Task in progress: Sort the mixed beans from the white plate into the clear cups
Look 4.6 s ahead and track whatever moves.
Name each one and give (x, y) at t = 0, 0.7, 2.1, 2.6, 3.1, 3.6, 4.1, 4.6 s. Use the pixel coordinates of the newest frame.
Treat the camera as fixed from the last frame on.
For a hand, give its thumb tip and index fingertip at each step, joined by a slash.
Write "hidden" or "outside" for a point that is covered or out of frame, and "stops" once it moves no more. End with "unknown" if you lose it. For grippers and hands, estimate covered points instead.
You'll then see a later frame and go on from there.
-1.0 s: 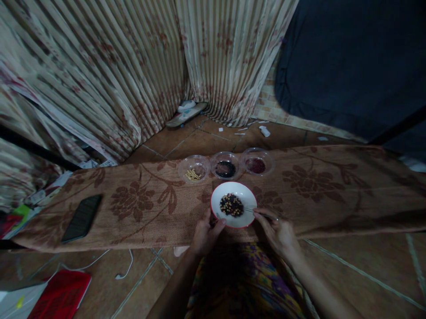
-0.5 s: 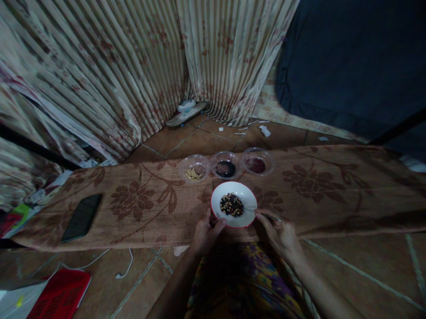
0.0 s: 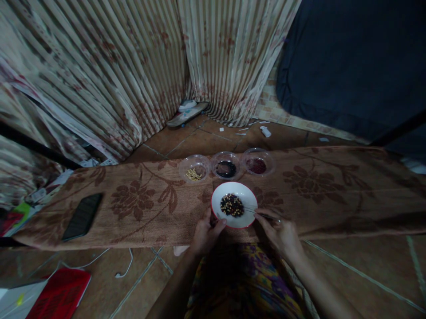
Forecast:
metal tweezers: (260, 213) (259, 213) (279, 189) (264, 210) (262, 212) (259, 214) (260, 214) (262, 211)
right hand: (257, 215)/(254, 213) (258, 215)/(253, 213) (278, 190)/(276, 190) (265, 213)/(262, 210) (260, 216)/(256, 214) (259, 216)/(254, 215) (259, 216)/(254, 214) (262, 213)/(257, 211)

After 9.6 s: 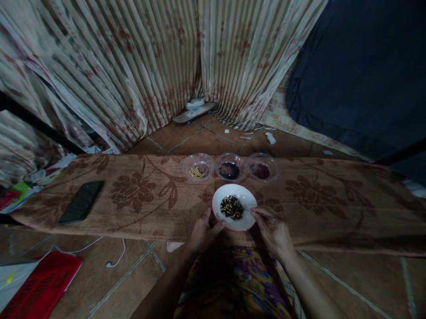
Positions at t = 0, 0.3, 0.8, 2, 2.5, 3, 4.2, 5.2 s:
metal tweezers: (256, 212) (256, 212) (255, 212) (252, 209) (253, 210) (264, 205) (262, 212) (255, 210)
right hand: (254, 212)/(250, 213) (254, 213)/(250, 214) (255, 214)/(250, 214) (250, 210)/(245, 211) (251, 211)/(246, 211) (263, 207)/(257, 206) (260, 214)/(255, 212) (254, 212)/(249, 211)

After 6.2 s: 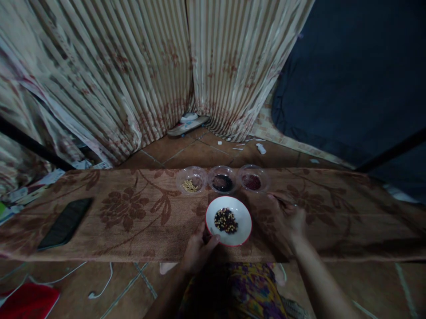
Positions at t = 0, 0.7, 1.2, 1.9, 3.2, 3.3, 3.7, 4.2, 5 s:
metal tweezers: (276, 197) (258, 214) (252, 226) (253, 226) (252, 186) (255, 193) (256, 222) (256, 226) (254, 229)
right hand: (270, 199)/(265, 198) (258, 216)/(254, 213) (252, 227)/(247, 225) (253, 227)/(247, 224) (250, 187)/(246, 186) (254, 193)/(250, 192) (256, 225)/(252, 222) (253, 228)/(250, 225) (254, 231)/(248, 229)

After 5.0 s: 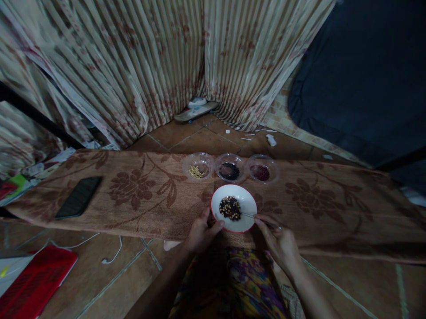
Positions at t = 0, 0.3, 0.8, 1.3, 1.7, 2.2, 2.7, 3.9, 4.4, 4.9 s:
metal tweezers: (259, 219) (258, 220) (258, 219) (295, 182) (286, 192) (260, 220) (255, 219) (261, 215) (258, 216) (255, 212)
right hand: (259, 221)/(252, 218) (257, 220)/(251, 220) (257, 220)/(252, 220) (292, 182)/(285, 181) (284, 192)/(279, 192) (259, 223)/(254, 219) (254, 220)/(249, 218) (261, 217)/(255, 215) (257, 218)/(252, 216) (254, 214)/(249, 214)

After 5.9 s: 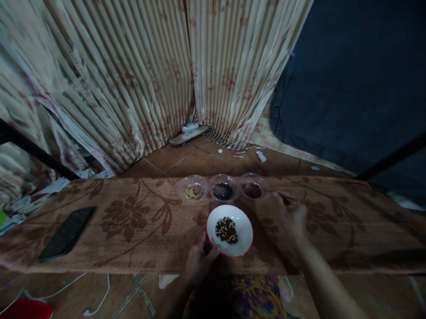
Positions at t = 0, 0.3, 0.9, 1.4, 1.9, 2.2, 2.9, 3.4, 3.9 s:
metal tweezers: (278, 195) (270, 215) (252, 233) (250, 230) (250, 230) (250, 230) (247, 230) (250, 224) (217, 191)
right hand: (277, 196)/(272, 196) (268, 215)/(264, 214) (251, 235)/(247, 233) (248, 233)/(244, 231) (248, 232)/(244, 231) (248, 232)/(244, 230) (246, 232)/(241, 230) (249, 227)/(245, 226) (217, 192)/(212, 192)

